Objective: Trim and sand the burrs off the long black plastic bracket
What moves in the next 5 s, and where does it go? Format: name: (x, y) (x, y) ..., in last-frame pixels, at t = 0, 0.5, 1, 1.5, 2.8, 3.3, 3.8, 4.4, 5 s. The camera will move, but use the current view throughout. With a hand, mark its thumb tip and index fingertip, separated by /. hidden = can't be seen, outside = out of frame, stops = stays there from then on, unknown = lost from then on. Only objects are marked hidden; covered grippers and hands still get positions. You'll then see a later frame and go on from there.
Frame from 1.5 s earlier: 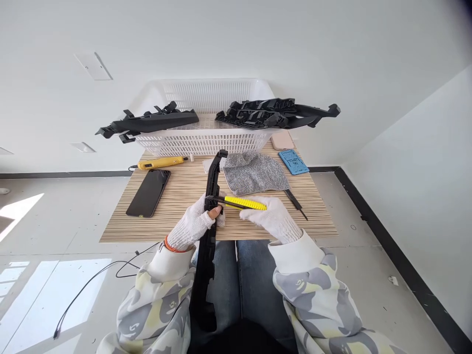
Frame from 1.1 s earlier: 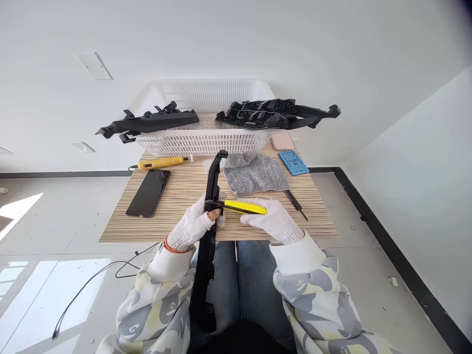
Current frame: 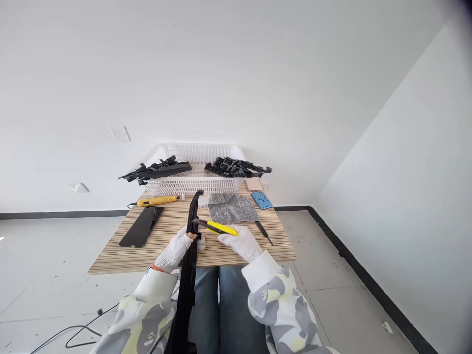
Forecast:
long black plastic bracket: (189, 267) (192, 286) (204, 288) (208, 284) (205, 281) (198, 284) (195, 288) (204, 276) (201, 277)
yellow utility knife: (219, 228) (213, 229) (218, 228) (228, 223) (239, 229) (240, 229) (239, 228) (238, 230) (239, 234)
left hand: (199, 231)/(202, 231) (203, 236)/(200, 233) (212, 243)/(207, 243) (215, 244)/(211, 243) (207, 215)/(207, 220) (204, 215)/(206, 214) (204, 220)/(208, 217) (211, 239)/(218, 233) (218, 244)/(216, 243)
right hand: (216, 235)/(216, 231) (216, 229)/(219, 233) (221, 229)/(225, 232) (227, 232)/(231, 234) (237, 234)/(239, 236) (238, 234)/(241, 237) (237, 234)/(241, 237) (239, 235)/(240, 237) (239, 238)/(237, 237)

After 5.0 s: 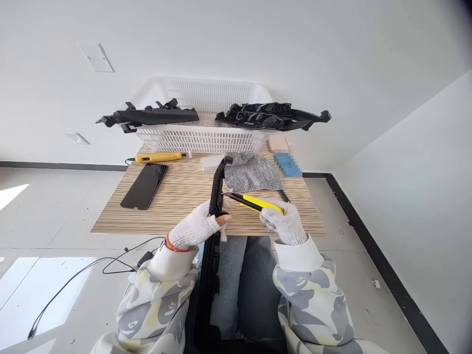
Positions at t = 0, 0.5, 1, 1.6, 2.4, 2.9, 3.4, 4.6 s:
left hand: (232, 215)/(228, 211) (231, 214)/(227, 211) (229, 214)/(226, 207) (225, 214)/(217, 209) unknown

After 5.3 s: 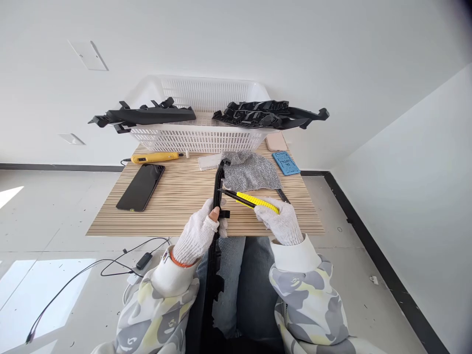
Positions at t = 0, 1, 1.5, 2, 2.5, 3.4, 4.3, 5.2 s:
long black plastic bracket: (214, 252) (214, 252) (214, 252) (214, 252) (214, 253) (214, 253) (208, 246) (203, 252)
yellow utility knife: (251, 201) (251, 199) (250, 199) (250, 198) (250, 198) (250, 199) (261, 188) (247, 193)
left hand: (220, 204)/(227, 206) (219, 204)/(226, 205) (220, 205)/(226, 206) (219, 204)/(226, 203) (219, 204)/(226, 203) (220, 204)/(226, 204) (202, 162)/(214, 171) (193, 174)/(202, 179)
right hand: (250, 207)/(248, 203) (251, 206)/(247, 199) (250, 206)/(247, 199) (251, 205)/(247, 197) (249, 205)/(246, 198) (249, 206)/(246, 199) (260, 195)/(256, 194) (239, 202)/(239, 181)

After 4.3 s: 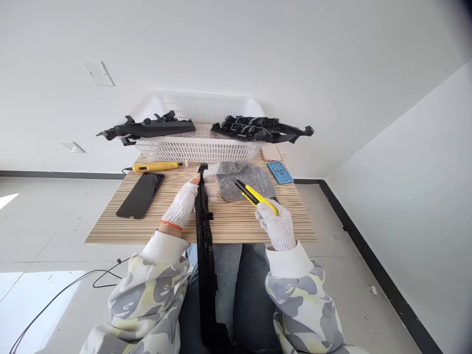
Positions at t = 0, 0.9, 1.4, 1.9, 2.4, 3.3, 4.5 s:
long black plastic bracket: (206, 254) (201, 259) (209, 260) (209, 261) (213, 261) (213, 259) (203, 256)
yellow utility knife: (257, 197) (243, 202) (230, 198) (236, 200) (237, 202) (262, 191) hidden
white and gray sanding block: (211, 170) (211, 170) (211, 170) (211, 170) (211, 170) (211, 170) (186, 166)
left hand: (201, 171)/(213, 180) (193, 183)/(201, 188) (215, 204)/(215, 209) (214, 211)/(214, 206) (220, 212)/(220, 210) (217, 214)/(220, 208) (201, 217)/(215, 212)
right hand: (256, 203)/(253, 202) (235, 210)/(236, 190) (230, 201)/(228, 201) (234, 204)/(231, 208) (237, 203)/(235, 209) (255, 198)/(254, 192) (192, 175)/(192, 167)

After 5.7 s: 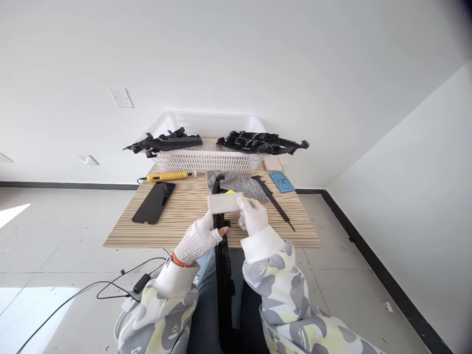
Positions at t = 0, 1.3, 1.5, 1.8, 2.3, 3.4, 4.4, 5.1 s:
long black plastic bracket: (223, 264) (212, 261) stops
white and gray sanding block: (225, 203) (217, 205) (219, 206) (225, 202) (238, 189) (234, 190) (235, 198) (239, 199)
right hand: (235, 195)/(240, 206) (230, 203)/(235, 209) (233, 200)/(238, 208) (235, 199)/(240, 206) (239, 192)/(242, 200) (236, 186)/(243, 197) (232, 198)/(237, 191) (236, 196)/(241, 191)

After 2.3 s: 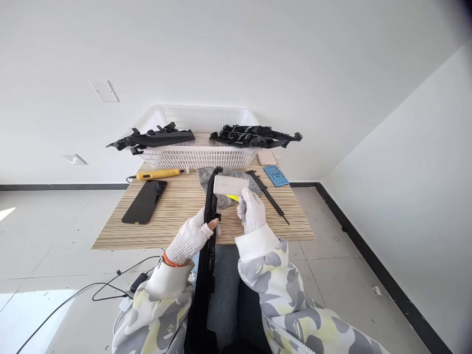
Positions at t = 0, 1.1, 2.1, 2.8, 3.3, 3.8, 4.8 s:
white and gray sanding block: (231, 186) (227, 187) (229, 195) (233, 195) (229, 197) (217, 205) (213, 204)
right hand: (233, 189)/(236, 197) (230, 183)/(237, 193) (226, 195)/(231, 187) (230, 193)/(236, 187) (229, 194)/(235, 190) (222, 199)/(228, 193) (221, 202)/(225, 188)

